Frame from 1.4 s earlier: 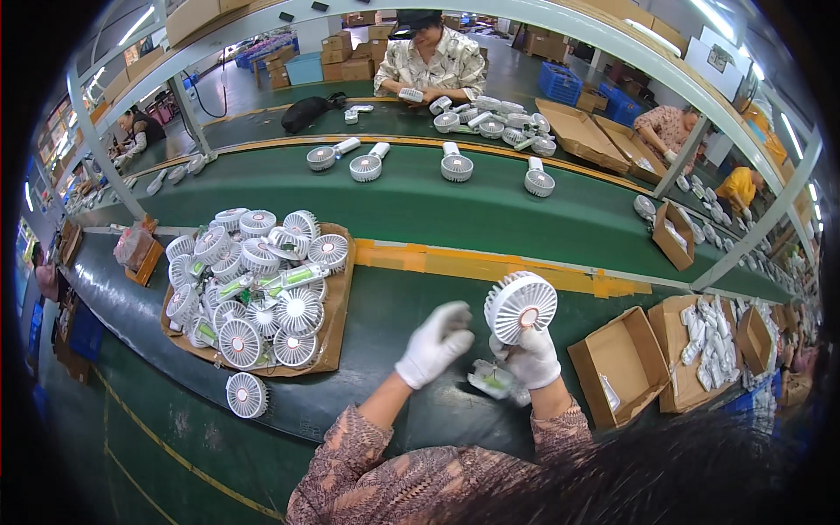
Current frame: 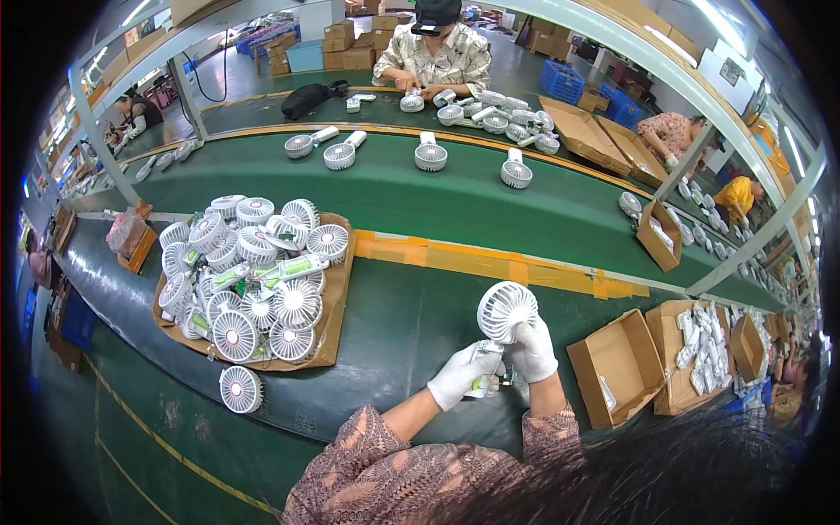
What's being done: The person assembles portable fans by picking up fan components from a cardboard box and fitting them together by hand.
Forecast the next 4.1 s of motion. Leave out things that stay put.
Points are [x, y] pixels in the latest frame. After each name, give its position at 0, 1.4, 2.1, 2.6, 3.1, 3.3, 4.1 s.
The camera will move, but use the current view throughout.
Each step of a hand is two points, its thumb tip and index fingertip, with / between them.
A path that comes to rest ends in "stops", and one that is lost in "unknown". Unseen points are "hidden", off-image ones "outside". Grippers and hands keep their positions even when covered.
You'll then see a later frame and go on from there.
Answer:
white portable fan: [500, 333] [454, 327] [461, 330] [465, 330] [464, 327] [463, 329] [455, 325]
white plastic handle cover: [606, 394] [606, 394] [606, 394] [606, 394] [606, 394] [606, 394] [618, 371]
left hand: [495, 359]/[501, 353] [458, 338]/[471, 337] [450, 328]/[474, 341] [446, 325]/[476, 343] [453, 326]/[477, 338] [461, 333]/[474, 341] [453, 331]/[469, 336]
right hand: [516, 326]/[507, 298] [474, 350]/[465, 337] [479, 345]/[467, 335] [475, 348]/[464, 342] [472, 346]/[464, 337] [491, 350]/[495, 327] [628, 361]/[631, 358]

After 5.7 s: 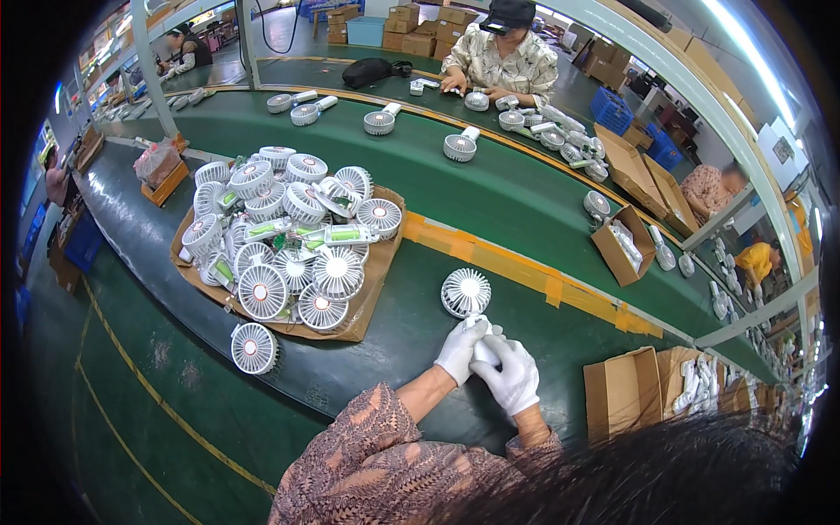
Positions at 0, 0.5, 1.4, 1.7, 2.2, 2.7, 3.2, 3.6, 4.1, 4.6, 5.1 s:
white portable fan: [470, 311] [486, 311] [479, 306] [479, 307] [499, 324] [492, 323] [471, 320] [471, 316] [471, 314] [473, 320] [469, 314]
white plastic handle cover: [483, 344] [487, 347] [481, 341] [482, 342] [494, 361] [493, 357] [489, 346] [485, 338] [486, 336] [518, 326] [492, 335]
left hand: [482, 322]/[489, 320] [498, 336]/[497, 327] [487, 334]/[488, 316] [488, 336]/[489, 318] [503, 362]/[505, 335] [501, 355]/[508, 335] [472, 310]/[502, 327] [467, 306]/[493, 318] [467, 307]/[487, 324] [475, 307]/[494, 317] [475, 322]/[480, 324]
right hand: [483, 359]/[494, 339] [496, 350]/[484, 350] [496, 355]/[497, 343] [497, 354]/[497, 345] [496, 352]/[498, 332] [496, 352]/[506, 330] [483, 351]/[492, 335] [480, 345]/[489, 335] [485, 341]/[488, 334] [513, 331]/[524, 312] [498, 334]/[498, 323]

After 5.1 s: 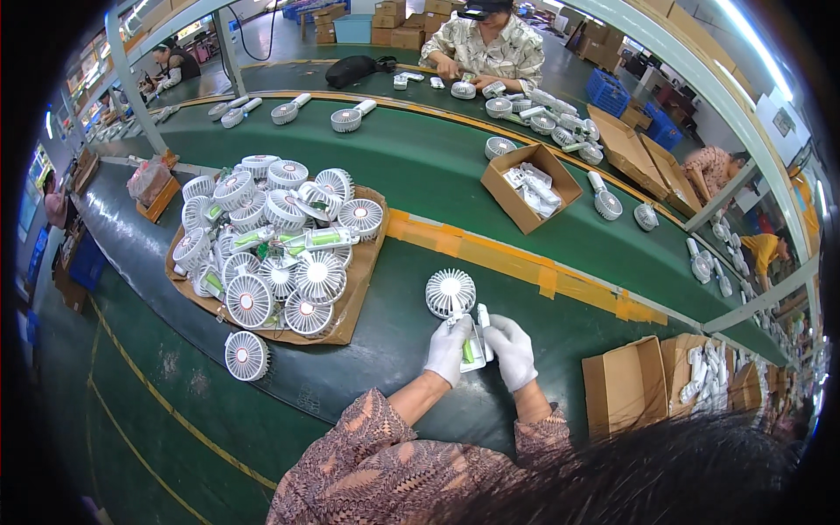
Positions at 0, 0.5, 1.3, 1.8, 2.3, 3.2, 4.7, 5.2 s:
white portable fan: [457, 311] [456, 306] [466, 307] [479, 310] [511, 357] [578, 213] stops
white plastic handle cover: [484, 331] [473, 330] [474, 343] [484, 348] [532, 291] [594, 207] stops
small open cardboard box: [530, 188] [530, 188] [530, 188] [530, 188] [530, 188] [530, 188] [533, 314] [523, 315]
bunch of white handle covers: [533, 189] [533, 189] [533, 189] [533, 189] [533, 189] [533, 189] [520, 321] [514, 327]
left hand: [465, 319]/[471, 320] [449, 305]/[477, 307] [484, 325]/[487, 321] [494, 335]/[496, 326] [486, 329]/[494, 316] [469, 288]/[472, 264] [513, 387]/[521, 377] [515, 389]/[524, 380]
right hand: [489, 330]/[490, 317] [481, 351]/[493, 328] [493, 350]/[493, 343] [485, 359]/[482, 354] [531, 338]/[500, 340] [588, 273]/[594, 269] [505, 323]/[528, 273] [511, 320]/[522, 282]

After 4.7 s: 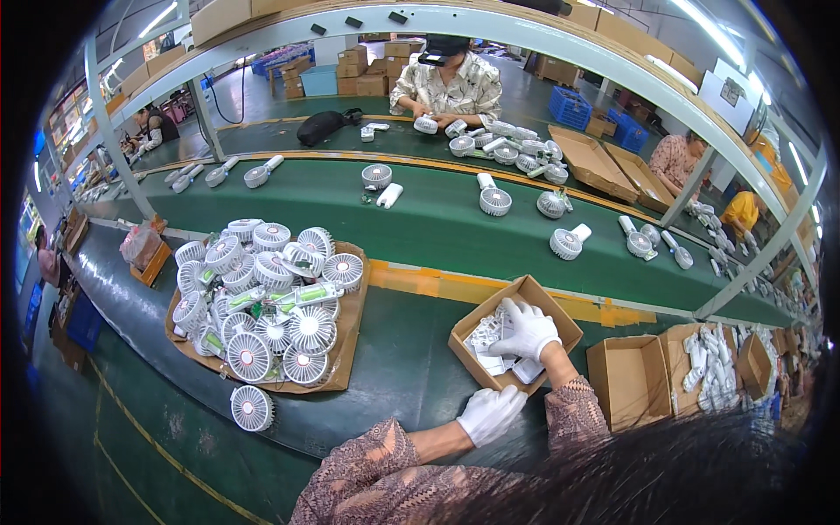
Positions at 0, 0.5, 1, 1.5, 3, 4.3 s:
small open cardboard box: [514, 337] [503, 341] [507, 338] [509, 342] [686, 357] [772, 436]
bunch of white handle covers: [503, 345] [498, 352] [487, 356] [505, 351] [654, 369] [633, 378]
left hand: [512, 409]/[518, 398] [513, 410]/[520, 400] [513, 408]/[517, 401] [514, 409]/[517, 402] [551, 394]/[564, 381] [536, 396]/[541, 388]
right hand: [495, 351]/[510, 300] [499, 347]/[506, 310] [476, 367]/[480, 326] [499, 340]/[495, 317] [674, 399]/[706, 373] [741, 354]/[734, 348]

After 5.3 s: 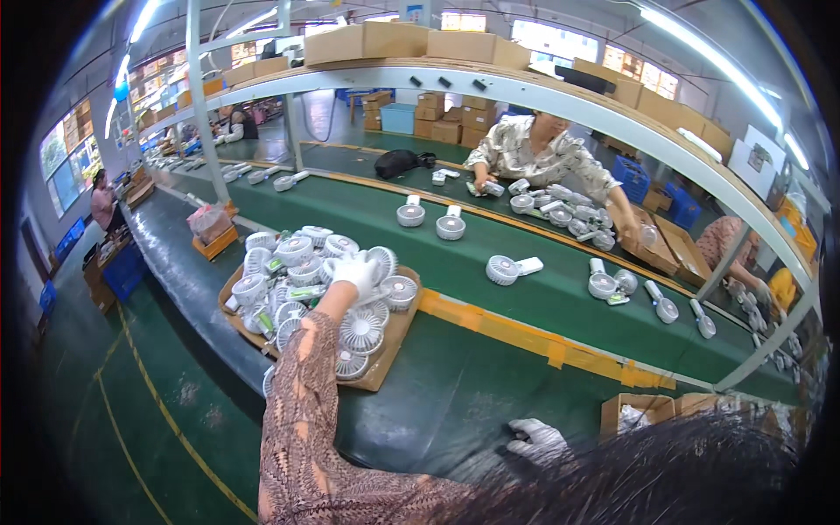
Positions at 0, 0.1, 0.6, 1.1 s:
white portable fan: [375, 268] [373, 264] [486, 316] [536, 389]
left hand: [379, 285]/[375, 263] [373, 278]/[365, 256] [459, 337]/[466, 302] [508, 416]/[511, 384]
right hand: [510, 446]/[513, 427] [508, 444]/[511, 425] [505, 411]/[527, 370] [547, 391]/[540, 362]

